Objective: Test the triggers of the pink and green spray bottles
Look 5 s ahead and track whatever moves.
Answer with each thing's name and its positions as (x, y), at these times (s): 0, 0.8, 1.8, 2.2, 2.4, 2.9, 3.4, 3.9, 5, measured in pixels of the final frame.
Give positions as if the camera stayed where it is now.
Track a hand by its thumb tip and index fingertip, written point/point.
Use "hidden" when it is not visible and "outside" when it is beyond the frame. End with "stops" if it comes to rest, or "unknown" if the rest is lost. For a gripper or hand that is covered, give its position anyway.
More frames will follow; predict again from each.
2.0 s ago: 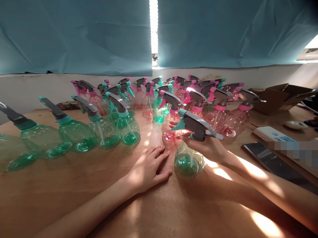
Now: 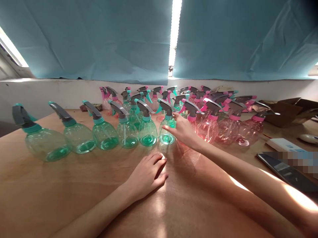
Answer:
pink spray bottle: (189, 128) (189, 128) (226, 163) (225, 162) (230, 158) (228, 154) (222, 153) stops
left hand: (166, 174)/(169, 163) (167, 167)/(169, 159) (232, 192)/(217, 154) (223, 188)/(212, 155) (207, 181)/(201, 152) (195, 176)/(193, 156) (193, 176)/(190, 157) (194, 176)/(191, 159) (194, 175)/(192, 159)
right hand: (163, 126)/(169, 115) (184, 126)/(193, 116) (221, 149)/(215, 125) (222, 148)/(213, 128) (219, 147)/(211, 129) (223, 142)/(221, 138) (211, 140)/(207, 133) (209, 141)/(205, 135) (208, 142)/(203, 129)

